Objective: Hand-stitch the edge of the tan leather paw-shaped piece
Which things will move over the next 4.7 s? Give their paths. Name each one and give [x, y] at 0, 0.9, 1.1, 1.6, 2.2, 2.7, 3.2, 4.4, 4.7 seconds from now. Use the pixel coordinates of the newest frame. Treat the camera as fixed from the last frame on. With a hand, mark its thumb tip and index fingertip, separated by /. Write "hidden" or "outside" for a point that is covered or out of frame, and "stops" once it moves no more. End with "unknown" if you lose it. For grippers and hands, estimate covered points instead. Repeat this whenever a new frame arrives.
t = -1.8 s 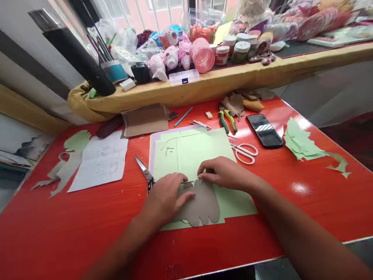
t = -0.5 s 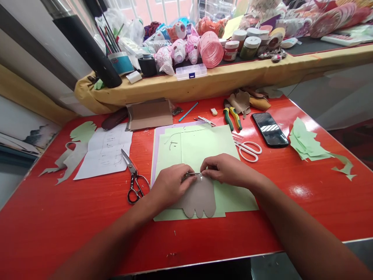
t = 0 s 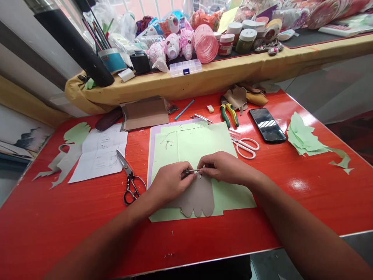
thin metal punch rod: [193, 171] [195, 169] [196, 170] [192, 169] [193, 169] [193, 169] [194, 169] [184, 174] [188, 172]
left hand: [195, 174]/[190, 178] [198, 173]/[193, 175] [198, 173]/[194, 174] [192, 171]/[194, 173] [195, 172]/[193, 176] [196, 174]/[191, 177] [197, 174]/[194, 173] [191, 180]/[191, 173] [192, 174]/[197, 175]

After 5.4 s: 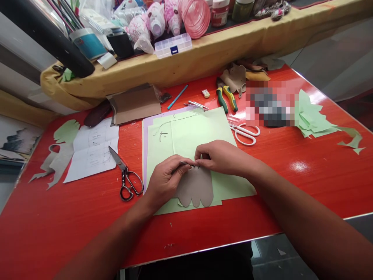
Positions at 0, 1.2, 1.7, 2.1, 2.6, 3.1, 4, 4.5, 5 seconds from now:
thin metal punch rod: [188, 163] [192, 161] [189, 162] [190, 160] [191, 163] [191, 164] [171, 150] [187, 162] [188, 162]
left hand: [188, 164]/[195, 165] [191, 162]/[198, 166] [188, 163]/[195, 166] [190, 162]/[197, 165] [189, 163]/[197, 166] [189, 163]/[196, 168] [178, 154]/[184, 158] [192, 165]/[189, 166] [191, 165]/[186, 170]

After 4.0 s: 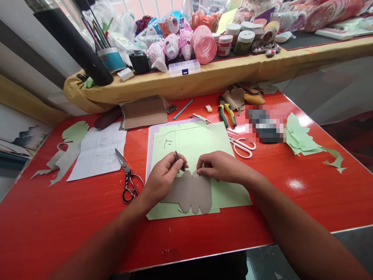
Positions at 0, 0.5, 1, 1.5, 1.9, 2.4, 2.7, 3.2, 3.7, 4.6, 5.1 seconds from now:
thin metal punch rod: [177, 156] [189, 169] [190, 169] [190, 169] [189, 169] [183, 161] [185, 167] [190, 169] [190, 170] [195, 169] [195, 173]
tan paw-shaped leather piece: [191, 192] [195, 194] [195, 193] [195, 195] [195, 194] [192, 192] [194, 193] [194, 194] [195, 194] [195, 195] [198, 194]
left hand: [183, 160]/[187, 164] [194, 172]/[191, 173] [193, 172]/[187, 176] [194, 171]/[187, 176] [194, 172]/[187, 176] [187, 164]/[192, 163] [191, 169]/[195, 165] [193, 171]/[200, 169] [193, 170]/[201, 169] [194, 171]/[204, 172] [192, 169]/[202, 173]
right hand: [199, 171]/[200, 174] [200, 171]/[200, 173] [199, 168]/[199, 171] [197, 168]/[200, 171] [196, 168]/[199, 171] [196, 168]/[199, 171] [196, 168]/[199, 171] [196, 168]/[199, 172] [196, 168]/[199, 170] [196, 169]/[198, 170] [198, 152]/[200, 156]

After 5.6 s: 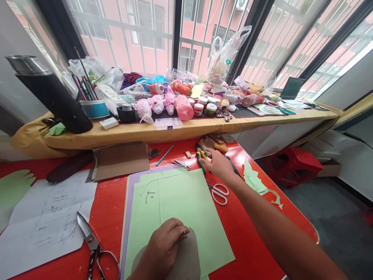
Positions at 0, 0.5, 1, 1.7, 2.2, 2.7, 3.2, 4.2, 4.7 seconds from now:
green and yellow pliers: [202, 157] [199, 155] [210, 161] [215, 219] [217, 236] [213, 257] [196, 251] [195, 240] [196, 242]
right hand: [201, 159]/[206, 151] [198, 163]/[202, 156] [210, 156]/[207, 154] [226, 223]/[207, 212] [226, 244]/[212, 236] [217, 278]/[204, 253] outside/[193, 243] [207, 271]/[189, 235] [201, 279]/[190, 237]

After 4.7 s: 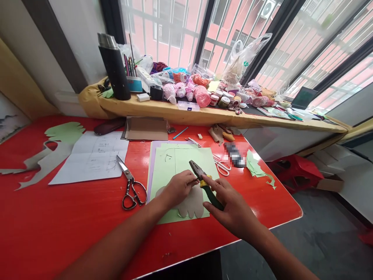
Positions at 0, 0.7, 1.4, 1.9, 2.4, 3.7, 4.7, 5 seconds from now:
green and yellow pliers: [204, 184] [206, 181] [203, 184] [207, 187] [208, 184] [206, 185] [216, 182] [211, 184]
right hand: [207, 201]/[201, 175] [212, 197]/[205, 173] [212, 197]/[205, 173] [214, 202]/[205, 178] [218, 197]/[206, 174] [214, 200]/[206, 176] [220, 196]/[215, 171] [218, 200]/[209, 176]

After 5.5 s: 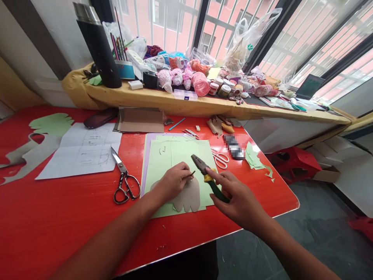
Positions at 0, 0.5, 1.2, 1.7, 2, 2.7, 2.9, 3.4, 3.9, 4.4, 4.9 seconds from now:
green and yellow pliers: [208, 178] [210, 165] [208, 180] [229, 156] [217, 168] [204, 160] [204, 160] [209, 160] stops
thin metal punch rod: [192, 173] [191, 174] [192, 175] [191, 174] [191, 173] [186, 167] [185, 165] [181, 162] [177, 157] [178, 159] [185, 175]
left hand: [191, 175]/[192, 182] [190, 175]/[191, 182] [190, 175]/[192, 183] [190, 176]/[192, 182] [190, 176]/[192, 183] [189, 171]/[188, 179] [189, 170]/[190, 176] [187, 165]/[188, 164] [182, 158]/[180, 156] [180, 163]/[181, 165] [188, 176]/[186, 175]
right hand: [215, 193]/[206, 168] [219, 182]/[209, 154] [214, 194]/[206, 168] [221, 177]/[220, 146] [216, 186]/[214, 161] [206, 167]/[203, 157] [206, 165]/[202, 157] [193, 172]/[190, 166] [190, 174]/[188, 177] [193, 170]/[191, 175] [192, 171]/[190, 177]

